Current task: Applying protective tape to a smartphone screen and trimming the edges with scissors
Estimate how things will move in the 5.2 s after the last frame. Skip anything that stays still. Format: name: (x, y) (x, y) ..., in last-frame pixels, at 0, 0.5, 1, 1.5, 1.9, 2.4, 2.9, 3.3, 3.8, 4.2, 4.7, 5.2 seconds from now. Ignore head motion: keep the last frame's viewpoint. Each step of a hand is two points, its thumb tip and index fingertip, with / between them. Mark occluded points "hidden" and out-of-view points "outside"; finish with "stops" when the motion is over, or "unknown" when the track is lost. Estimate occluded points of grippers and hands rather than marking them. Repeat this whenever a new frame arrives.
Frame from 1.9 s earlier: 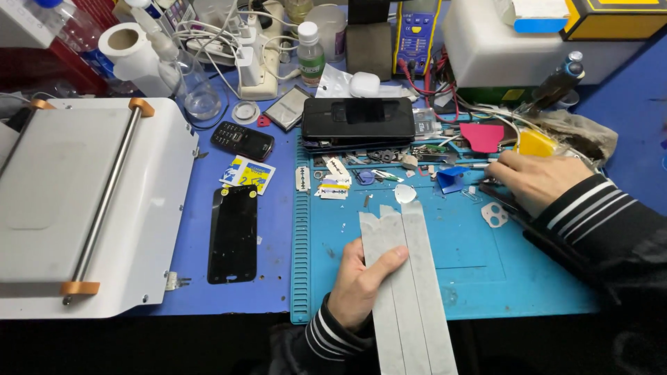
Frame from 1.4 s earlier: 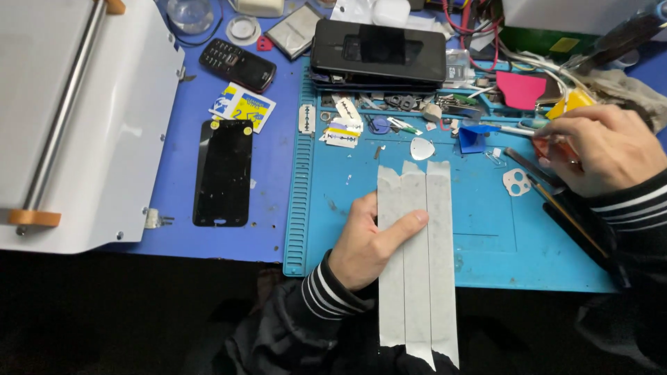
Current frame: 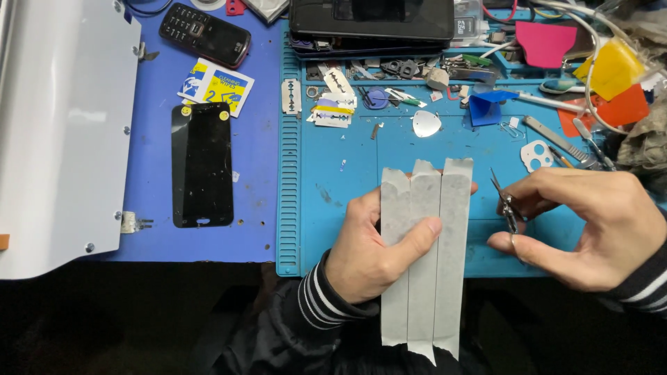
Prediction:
phone screen covered in masking tape: (423, 258) (426, 262) (425, 261) (425, 263) (424, 271) (428, 280) stops
small silver scissors: (509, 209) (487, 204) (483, 203) (492, 206) (503, 212) (506, 220) (509, 229) (521, 228) (521, 238) (527, 234) (508, 232) (505, 232)
left hand: (439, 222)/(464, 193) (441, 224)/(445, 196) (440, 226)/(443, 196) (440, 229)/(443, 212) (446, 237)/(440, 233) (448, 248)/(455, 234) (453, 255)/(465, 240) (458, 261)/(465, 247) (465, 267)/(437, 270) (464, 266)/(425, 266) (464, 261)/(436, 265) (464, 265)/(443, 270)
right hand: (494, 245)/(507, 209) (474, 234)/(492, 197) (472, 230)/(493, 197) (484, 240)/(503, 207) (507, 247)/(514, 213) (513, 254)/(515, 216) (516, 259)/(520, 220) (532, 258)/(530, 230) (532, 278)/(533, 238) (536, 264)/(533, 236) (516, 266)/(517, 224) (515, 266)/(523, 236)

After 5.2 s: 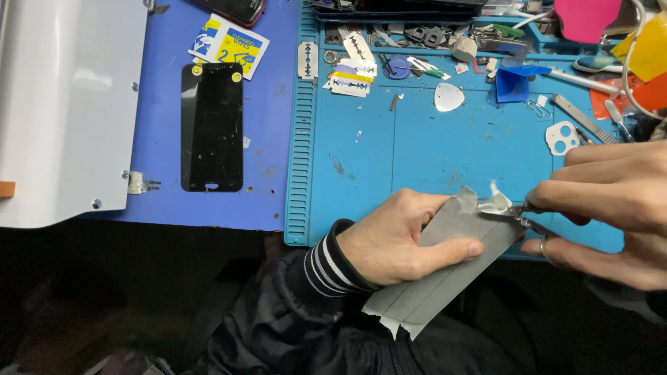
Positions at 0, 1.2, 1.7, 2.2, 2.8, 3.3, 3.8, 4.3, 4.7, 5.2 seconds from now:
phone screen covered in masking tape: (443, 262) (440, 268) (440, 272) (437, 270) (436, 270) (429, 285) (428, 284) (434, 282) (451, 248) (445, 193)
small silver scissors: (522, 216) (506, 216) (506, 214) (497, 216) (504, 215) (508, 225) (516, 225) (556, 213) (576, 196) (504, 217)
ragged masking tape offcut: hidden (480, 201) (480, 201) (480, 201) (480, 201) (480, 201) (494, 213) (536, 196) (575, 175) (497, 208)
left hand: (478, 246)/(455, 251) (478, 253)/(453, 252) (480, 254)/(460, 253) (478, 254)/(471, 251) (478, 259)/(451, 253) (481, 278)/(437, 257) (481, 281)/(434, 255) (482, 276)/(489, 274) (466, 193)/(472, 181) (503, 245)/(495, 166)
right hand: (530, 250)/(541, 221) (516, 254)/(528, 219) (515, 250)/(524, 217) (509, 253)/(517, 222) (513, 243)/(531, 224) (524, 262)/(520, 226) (532, 253)/(533, 228) (571, 244)/(569, 215) (575, 235)/(585, 192) (522, 231)/(526, 208)

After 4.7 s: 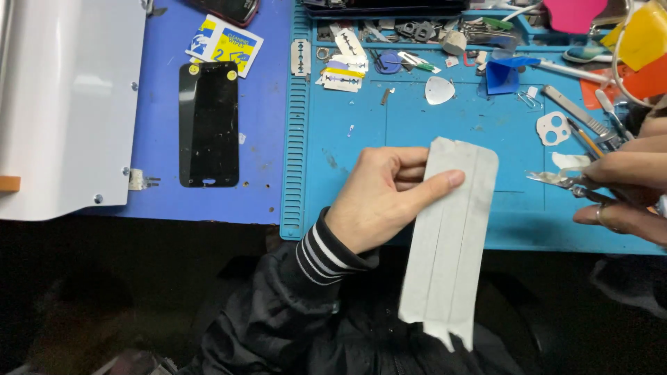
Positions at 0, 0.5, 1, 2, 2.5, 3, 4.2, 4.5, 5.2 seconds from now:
phone screen covered in masking tape: (450, 237) (443, 181) (443, 181) (443, 181) (443, 181) (443, 181) (443, 181) (443, 181) (516, 221)
small silver scissors: (575, 186) (501, 205) (540, 191) (546, 152) stops
ragged masking tape offcut: (570, 161) (490, 190) hidden hidden (571, 352) hidden hidden hidden hidden
left hand: (460, 178)/(467, 169) (494, 224)/(485, 148) (434, 200)/(431, 195) (500, 239)/(533, 228) (511, 322)/(540, 250) (457, 203)/(470, 169) unknown
right hand: (576, 225)/(584, 182) (519, 218)/(523, 196) (563, 219)/(545, 169) (474, 220)/(468, 215) (485, 306)/(454, 237) (596, 201)/(561, 202) outside (625, 301)/(619, 296) (595, 298)/(508, 243)

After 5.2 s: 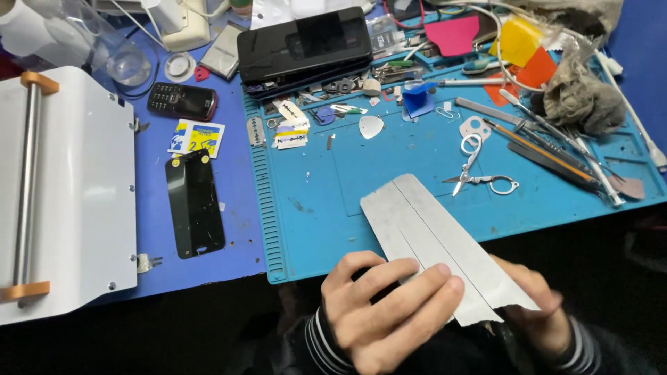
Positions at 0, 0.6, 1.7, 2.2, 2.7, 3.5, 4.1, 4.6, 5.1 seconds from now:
phone screen covered in masking tape: (438, 248) (416, 245) (390, 239) (391, 242) (392, 280) (399, 280) (409, 287) stops
small silver scissors: (473, 174) (473, 174) (473, 174) (473, 174) (473, 174) (494, 205) (465, 226) (461, 226) (481, 226)
left hand: (436, 298)/(455, 283) (412, 326)/(395, 239) (382, 231)/(388, 206) (368, 209)/(378, 176) (384, 228)/(403, 207) (389, 231)/(412, 213) (402, 242)/(415, 220) (404, 243)/(417, 226) (408, 247)/(425, 231)
right hand: (529, 299)/(459, 268) (389, 297)/(421, 212) (418, 262)/(414, 194) (415, 262)/(424, 210) (509, 200)/(464, 173) (491, 227)/(487, 197) (465, 255)/(467, 225) (463, 253)/(462, 219) (487, 247)/(481, 221)

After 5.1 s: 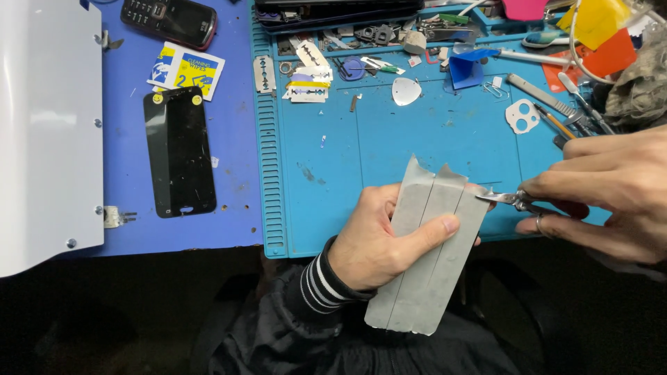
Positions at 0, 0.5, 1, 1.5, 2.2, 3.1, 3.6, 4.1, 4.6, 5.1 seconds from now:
phone screen covered in masking tape: (427, 256) (427, 258) (428, 259) (428, 259) (429, 257) (429, 260) (425, 266) stops
small silver scissors: (519, 201) (507, 210) (517, 210) (496, 209) (488, 203) (490, 203) (491, 214) (482, 215) (479, 219) (475, 215)
left hand: (454, 220)/(470, 201) (460, 226)/(468, 223) (461, 230)/(463, 232) (459, 232)/(463, 228) (456, 223)/(458, 221) (458, 230)/(465, 221) (461, 236)/(447, 240) (463, 240)/(435, 246) (463, 242)/(433, 249) (459, 239)/(454, 240)
right hand: (524, 226)/(523, 197) (519, 242)/(521, 206) (532, 235)/(534, 210) (510, 242)/(509, 206) (496, 236)/(511, 202) (505, 235)/(514, 199) (504, 242)/(514, 211) (500, 245)/(509, 213) (496, 248)/(508, 215) (491, 245)/(500, 206)

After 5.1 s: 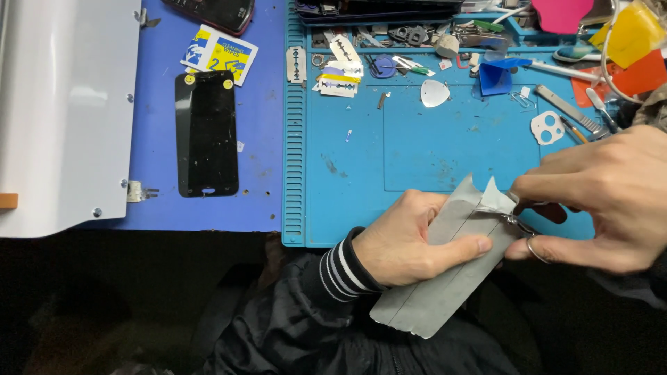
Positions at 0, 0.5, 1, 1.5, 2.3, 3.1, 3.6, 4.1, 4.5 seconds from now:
phone screen covered in masking tape: (445, 266) (447, 265) (442, 268) (440, 270) (439, 270) (439, 276) (449, 280) (462, 231) (453, 215)
small silver scissors: (512, 217) (513, 211) (514, 222) (516, 220) (502, 217) (517, 223) (531, 215) (575, 183) (538, 223)
jagged masking tape offcut: hidden hidden hidden hidden (481, 193) (488, 207) (497, 202) (548, 161) (507, 204)
left hand: (486, 241)/(479, 242) (487, 243)/(464, 246) (488, 247)/(466, 251) (488, 250)/(475, 256) (492, 249)/(499, 243) (496, 259)/(489, 259) (509, 268)/(457, 266) (469, 187)/(474, 185) (444, 173)/(424, 103)
right hand: (514, 251)/(526, 213) (518, 239)/(542, 217) (520, 256)/(529, 227) (525, 252)/(537, 224) (509, 254)/(529, 219) (525, 254)/(526, 220) (542, 240)/(545, 219) (568, 226)/(577, 192) (537, 246)/(538, 217)

